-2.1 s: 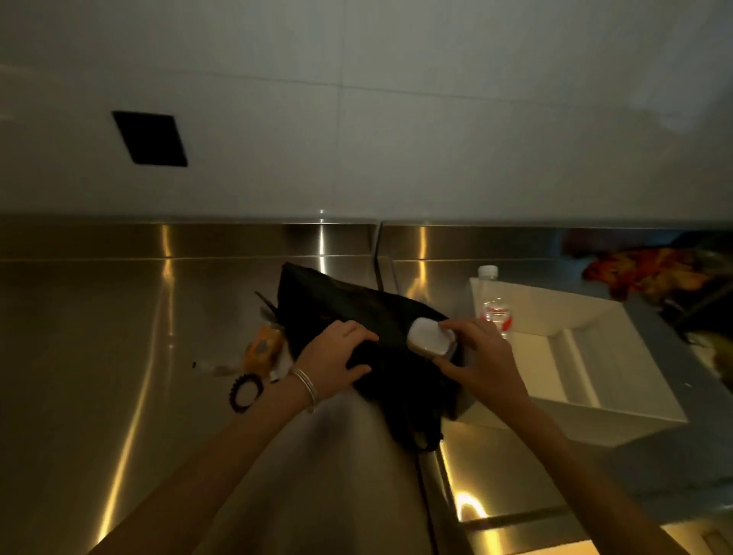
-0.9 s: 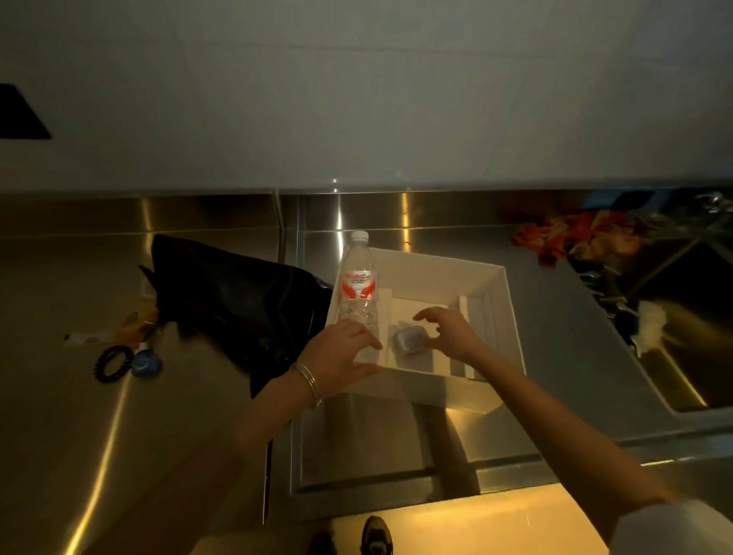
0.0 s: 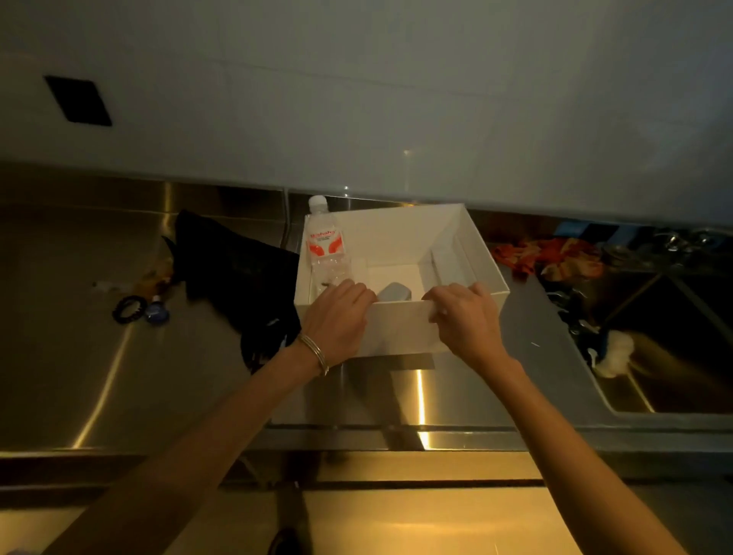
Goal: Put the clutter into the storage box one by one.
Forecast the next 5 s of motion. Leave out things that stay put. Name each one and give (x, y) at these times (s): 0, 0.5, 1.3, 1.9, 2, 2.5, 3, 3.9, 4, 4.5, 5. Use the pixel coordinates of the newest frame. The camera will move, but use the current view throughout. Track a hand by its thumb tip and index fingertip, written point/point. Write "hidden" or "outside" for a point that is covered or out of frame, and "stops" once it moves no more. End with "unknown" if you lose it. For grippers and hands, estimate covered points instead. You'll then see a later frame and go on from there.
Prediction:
silver earbud case: (394, 294) (262, 283) outside outside stops
white storage box: (399, 278) (253, 272) outside outside outside outside outside outside outside outside outside
small blue bottle: (157, 311) (157, 311) (157, 311) (157, 311) (157, 311) (157, 311) (155, 309) (15, 299) (19, 307) (25, 316) (25, 316)
left hand: (363, 320)/(368, 308) (215, 321)/(206, 305) outside outside outside (114, 338)/(115, 312) (103, 327)/(111, 302) outside outside outside outside
right hand: (435, 317)/(428, 304) (302, 309)/(291, 290) outside (0, 325)/outside (37, 315)/(25, 295) (158, 304)/(150, 290) (149, 316)/(150, 298) (20, 306)/(9, 284) (26, 316)/(13, 293) (15, 260)/(6, 258) (131, 322)/(125, 317)

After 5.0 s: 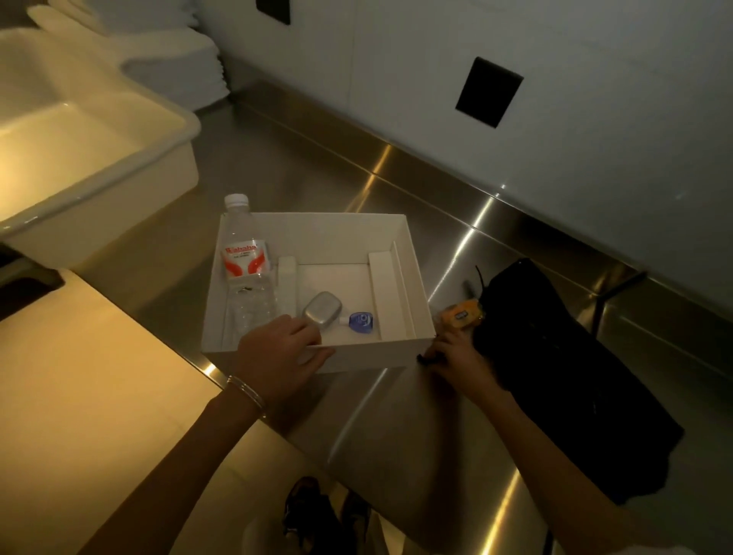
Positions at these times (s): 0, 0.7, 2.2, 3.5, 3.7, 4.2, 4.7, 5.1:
black spiral hair tie: (431, 357) (350, 268) (356, 297) stops
orange snack packet: (462, 315) (462, 315) (460, 314) (335, 270) stops
small clear tube with label: (438, 315) (438, 315) (438, 315) hidden hidden (434, 309) (373, 266) (326, 274)
right hand: (432, 366)/(426, 354) (356, 276)/(356, 269) (457, 319)/(459, 299) (431, 264)/(428, 245) (443, 309)/(442, 294) (428, 307)/(434, 307) (389, 285)/(387, 261) (343, 290)/(342, 268)

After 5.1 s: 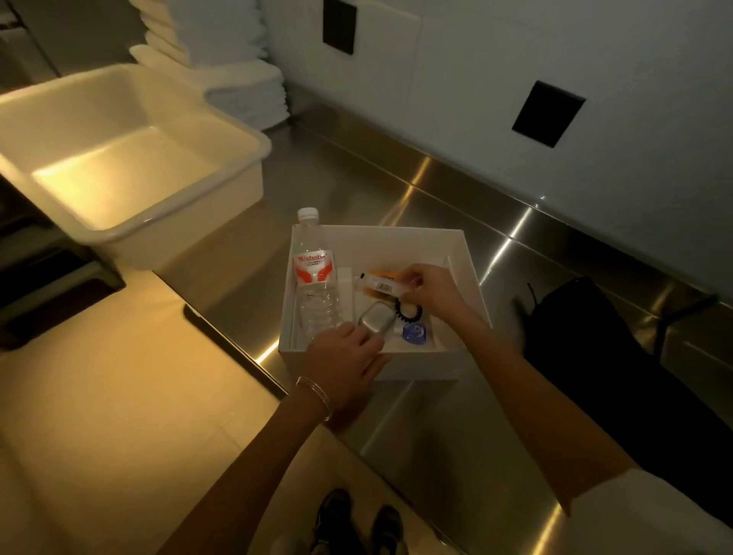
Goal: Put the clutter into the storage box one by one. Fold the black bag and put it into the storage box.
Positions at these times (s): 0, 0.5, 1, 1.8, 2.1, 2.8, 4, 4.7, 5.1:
black bag: (630, 389) (630, 389) (630, 389) (684, 441) (674, 438) (653, 437) (704, 546) (656, 472) (649, 468)
left hand: (387, 351)/(373, 348) (389, 352)/(374, 352) (513, 388)/(511, 368) (601, 429)/(645, 384) (591, 455)/(639, 413) (557, 439)/(612, 423) (664, 403)/(671, 401) (573, 395)/(598, 394) (557, 409)/(596, 383)
right hand: (400, 300)/(400, 280) (442, 321)/(440, 297) (572, 420)/(584, 390) (702, 519)/(714, 459) (677, 554)/(729, 482) outside/(712, 497) outside (731, 554)/outside outside

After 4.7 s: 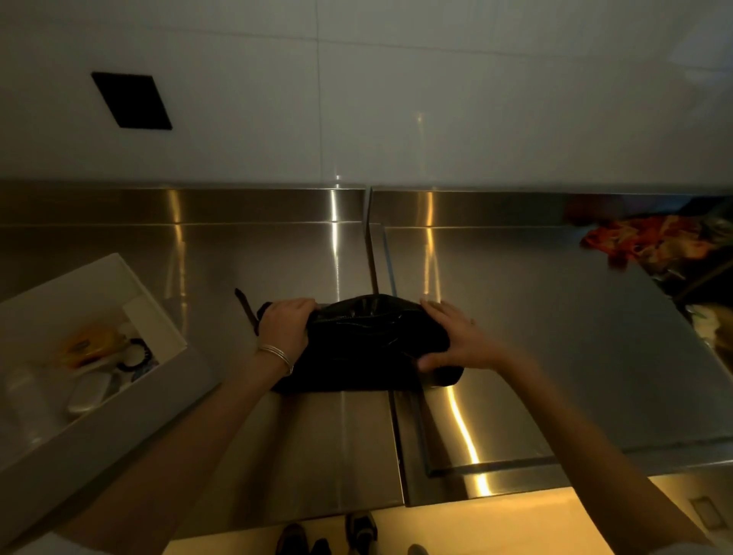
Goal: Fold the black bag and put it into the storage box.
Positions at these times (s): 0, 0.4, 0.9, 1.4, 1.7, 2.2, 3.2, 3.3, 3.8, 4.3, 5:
black bag: (361, 346) (359, 346) (353, 345) (358, 351) (356, 355) (359, 354) (176, 282) (118, 297) outside outside (19, 366)
left hand: (300, 330)/(314, 316) (285, 352)/(309, 308) (300, 347)/(318, 299) (290, 341)/(302, 325) (318, 360)/(308, 316) (329, 359)/(330, 334) (122, 304)/(108, 269) (54, 317)/(39, 286) outside outside outside
right hand: (413, 365)/(423, 300) (426, 330)/(413, 301) (408, 333)/(404, 311) (421, 336)/(408, 310) (396, 350)/(402, 316) (400, 372)/(389, 324) (249, 258)/(228, 218) (202, 270)/(172, 228) (36, 355)/(1, 314) outside (117, 355)/(58, 283)

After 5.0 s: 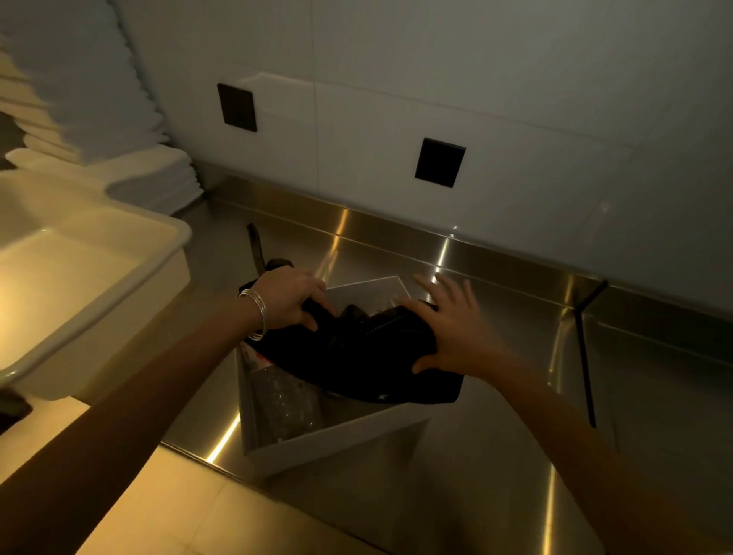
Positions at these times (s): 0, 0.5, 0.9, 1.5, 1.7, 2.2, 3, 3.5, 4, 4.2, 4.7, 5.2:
white storage box: (341, 383) (341, 383) (341, 383) (341, 383) (341, 383) (341, 383) (341, 383) (341, 383) (361, 376) (359, 377) (363, 379) (365, 393)
black bag: (355, 349) (348, 355) (330, 344) (350, 356) (371, 367) (378, 364) (383, 369) (375, 372) (379, 366) (379, 366) (380, 370) (385, 363)
left hand: (320, 323)/(338, 307) (329, 347)/(350, 342) (275, 332)/(243, 255) (320, 314)/(337, 291) (348, 321)/(365, 308) (336, 302)/(341, 292) (350, 322)/(339, 294) (348, 350)/(343, 314) (357, 446)/(353, 416) (355, 445)/(351, 417) (359, 459)/(350, 438) (352, 438)/(344, 423)
right hand: (408, 367)/(392, 295) (389, 346)/(370, 314) (391, 344)/(379, 304) (337, 335)/(338, 328) (367, 336)/(372, 333) (390, 284)/(378, 264) (403, 361)/(393, 330) (416, 393)/(407, 367) (424, 424)/(420, 400) (427, 437)/(422, 414) (413, 434)/(421, 418) (413, 428)/(422, 410)

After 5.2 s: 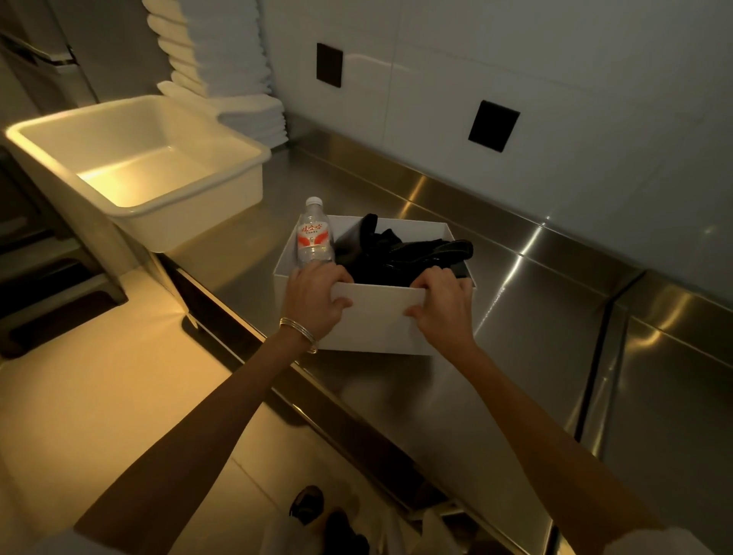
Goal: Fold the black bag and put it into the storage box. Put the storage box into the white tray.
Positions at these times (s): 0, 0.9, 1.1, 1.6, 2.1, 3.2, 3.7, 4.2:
white storage box: (373, 286) (258, 171) (202, 144) (123, 110) (130, 105) (138, 144) (124, 133) (118, 128)
black bag: (393, 254) (285, 137) (224, 111) (142, 76) (130, 77) (140, 127) (129, 117) (120, 112)
left hand: (352, 299)/(348, 283) (232, 191)/(222, 172) (173, 164)/(163, 143) (98, 128)/(85, 109) (118, 121)/(110, 107) (140, 165)/(145, 159) (124, 153)/(126, 147) (125, 164)/(119, 137)
right hand: (403, 309)/(412, 291) (292, 200)/(299, 177) (235, 173)/(240, 150) (164, 132)/(166, 111) (173, 121)/(176, 104) (192, 153)/(188, 150) (177, 140)/(174, 136) (173, 147)/(171, 126)

